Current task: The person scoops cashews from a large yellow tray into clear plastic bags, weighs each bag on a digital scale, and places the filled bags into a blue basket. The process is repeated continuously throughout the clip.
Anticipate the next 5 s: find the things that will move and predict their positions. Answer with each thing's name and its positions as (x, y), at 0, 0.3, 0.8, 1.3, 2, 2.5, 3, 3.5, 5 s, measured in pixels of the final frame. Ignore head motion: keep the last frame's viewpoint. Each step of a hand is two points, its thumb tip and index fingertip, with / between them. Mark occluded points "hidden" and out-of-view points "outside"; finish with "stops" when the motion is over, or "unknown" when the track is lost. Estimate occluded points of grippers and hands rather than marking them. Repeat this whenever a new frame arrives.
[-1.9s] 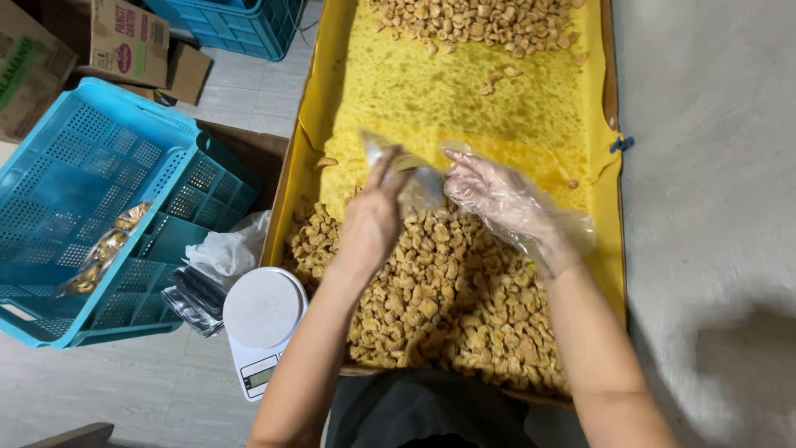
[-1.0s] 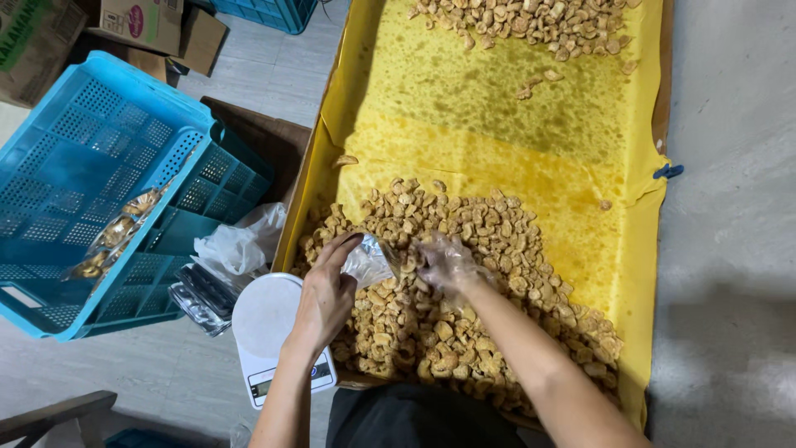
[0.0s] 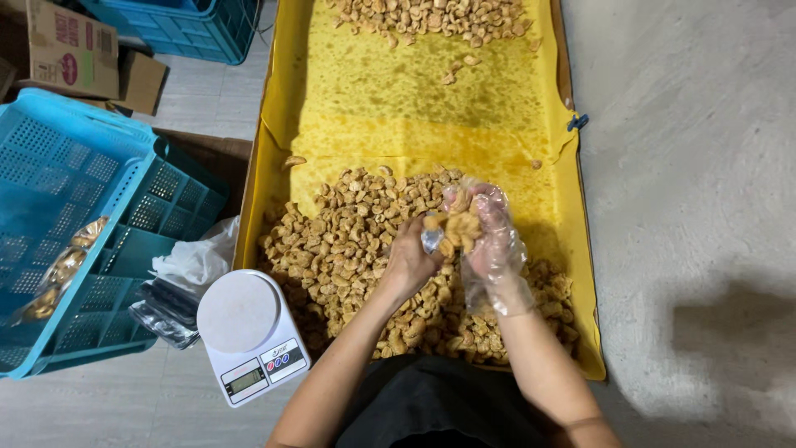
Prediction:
clear and silver plastic pouch: (430, 239) (430, 239) (400, 244) (380, 245) (430, 224) (442, 223) (406, 239) (373, 255) (438, 239)
left hand: (438, 259)/(421, 216) (443, 257)/(426, 218) (389, 258)/(389, 223) (364, 262)/(362, 224) (430, 251)/(418, 208) (446, 246)/(432, 205) (390, 257)/(406, 225) (365, 268)/(370, 237) (418, 253)/(427, 222)
right hand: (482, 202)/(467, 190) (465, 201)/(467, 193) (472, 204)/(494, 186) (426, 259)/(438, 236) (517, 188)/(479, 166) (489, 180)/(484, 170) (497, 209)/(494, 202) (426, 175)/(445, 153) (480, 203)/(472, 177)

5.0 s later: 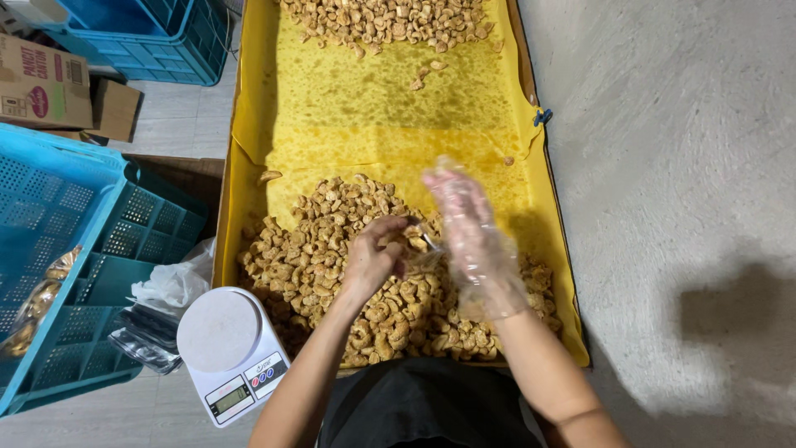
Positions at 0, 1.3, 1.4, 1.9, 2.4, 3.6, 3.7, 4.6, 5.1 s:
clear and silver plastic pouch: (417, 241) (373, 249) (385, 251) (403, 244) (396, 249) (289, 286) (259, 304) (179, 338) (179, 338)
left hand: (397, 256)/(404, 225) (360, 269)/(368, 219) (369, 270)/(378, 219) (397, 260)/(390, 220) (380, 259)/(393, 223) (249, 316)/(255, 275) (206, 343)/(206, 298) (423, 350)/(408, 302) (394, 331)/(404, 317)
right hand: (450, 203)/(441, 178) (437, 225)/(434, 225) (438, 214)/(435, 213) (419, 194)/(400, 194) (456, 168)/(437, 165) (419, 249)/(412, 233) (416, 245)/(406, 233) (354, 348)/(324, 306) (332, 354)/(322, 311)

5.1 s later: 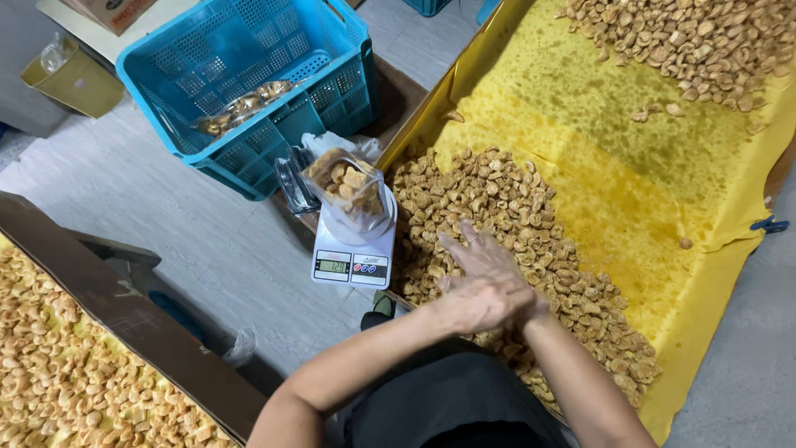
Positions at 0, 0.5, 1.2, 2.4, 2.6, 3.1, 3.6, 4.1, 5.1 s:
clear and silver plastic pouch: (348, 190) (357, 199) (355, 194) (363, 206) (378, 211) (430, 216) (509, 309) (506, 311) (467, 311)
left hand: (510, 299)/(530, 293) (343, 175)/(354, 167) (336, 165)/(348, 167) (354, 198)/(358, 174) (367, 186)/(374, 169) (427, 212)/(422, 205) (522, 237)/(518, 242) (524, 233)/(527, 214) (437, 240)/(428, 220)
right hand: (442, 282)/(449, 244) (477, 270)/(482, 247) (503, 268)/(508, 247) (447, 252)/(463, 214) (396, 232)/(396, 187) (451, 203)/(448, 199) (549, 248)/(538, 226) (556, 251)/(540, 236) (501, 240)/(492, 255)

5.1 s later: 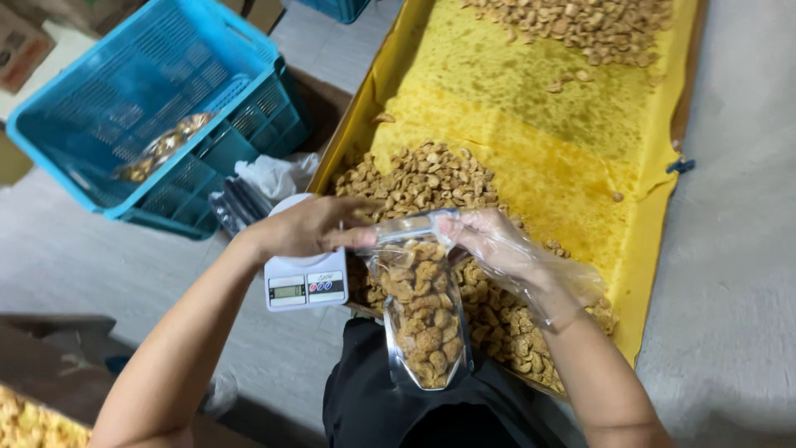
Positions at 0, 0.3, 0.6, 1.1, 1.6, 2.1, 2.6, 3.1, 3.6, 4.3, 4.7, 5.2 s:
clear and silver plastic pouch: (420, 302) (351, 258) (126, 90) (189, 72) (224, 81) stops
clear and silver plastic pouch: hidden hidden hidden hidden hidden hidden (253, 230) (253, 172) (467, 171) (490, 193) (492, 171) (493, 201)
left hand: (377, 239)/(368, 220) (311, 210)/(324, 219) (95, 109)/(105, 71) (182, 74)/(185, 57) (223, 89)/(218, 75) (219, 213)/(218, 216) (249, 230)/(256, 228) (303, 199)/(305, 200) (464, 217)/(465, 212) (461, 224)/(484, 181) (466, 195)/(454, 141) (432, 174)/(429, 172)
right hand: (438, 228)/(435, 243) (370, 179)/(364, 178) (360, 165)/(359, 163) (332, 179)/(338, 185) (348, 184)/(358, 192) (338, 174)/(340, 180) (352, 196)/(349, 196) (375, 190)/(373, 183) (483, 215)/(479, 221) (513, 202)/(506, 220) (502, 201)/(495, 201) (541, 226)/(536, 217)

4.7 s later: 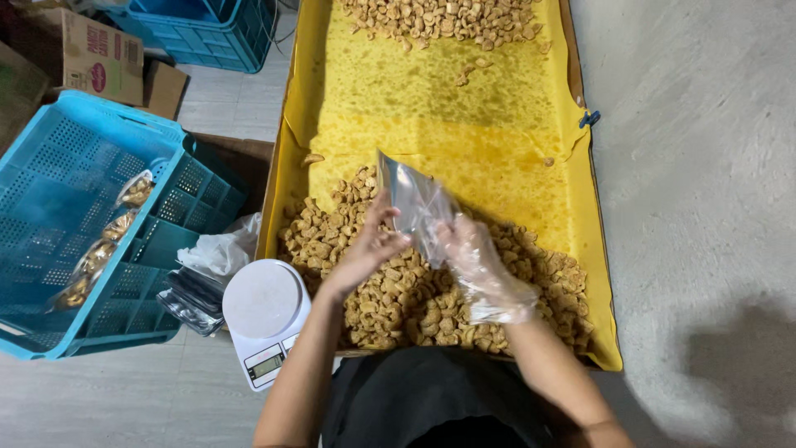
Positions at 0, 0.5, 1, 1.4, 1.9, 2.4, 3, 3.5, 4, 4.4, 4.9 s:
clear and silver plastic pouch: (417, 207) (431, 228) (425, 234) (422, 235) (458, 228) (373, 205) (354, 247) (378, 243) (458, 239) (468, 234) (456, 251)
left hand: (402, 235)/(374, 188) (368, 221)/(365, 219) (378, 217)/(372, 215) (363, 220)/(367, 228) (394, 225)/(393, 217) (348, 234)/(367, 188) (336, 268)/(344, 225) (359, 265)/(373, 222) (465, 261)/(455, 217) (472, 256)/(460, 211) (435, 265)/(447, 232)
right hand: (435, 232)/(430, 232) (478, 241)/(475, 229) (456, 245)/(458, 255) (468, 246)/(464, 250) (469, 233)/(457, 217) (435, 286)/(449, 219) (437, 299)/(428, 253) (449, 280)/(437, 261) (534, 205)/(510, 195) (520, 194)/(525, 186) (575, 154)/(580, 149)

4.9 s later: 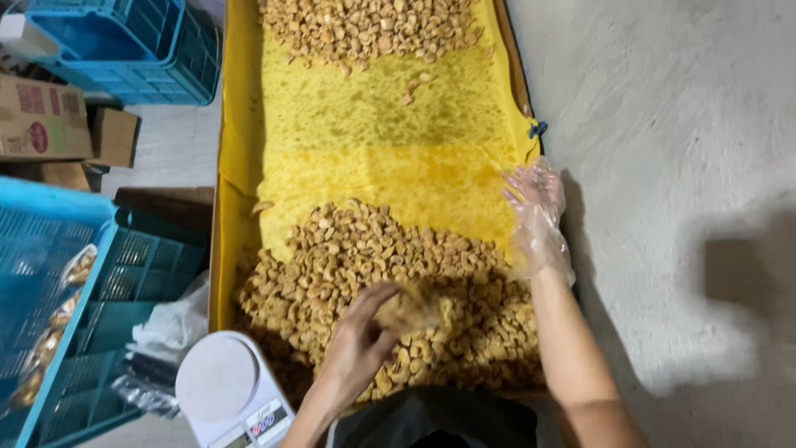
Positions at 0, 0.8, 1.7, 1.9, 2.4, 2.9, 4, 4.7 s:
clear and silver plastic pouch: (410, 310) (362, 274) (346, 310) (346, 309) (380, 293) (385, 287) (314, 327) (358, 302)
handful of cashews: hidden hidden hidden hidden (427, 267) (387, 285) hidden hidden
left hand: (390, 329)/(399, 290) (348, 299)/(350, 257) (334, 336)/(331, 287) (341, 336)/(334, 279) (378, 319)/(368, 264) (394, 311)/(375, 262) (307, 345)/(302, 306) (354, 324)/(348, 275)
right hand: (526, 181)/(531, 173) (481, 242)/(470, 225) (448, 321)/(421, 288) (444, 315)/(421, 296) (427, 289)/(424, 248) (408, 273)/(392, 247) (389, 342)/(376, 303) (418, 299)/(411, 286)

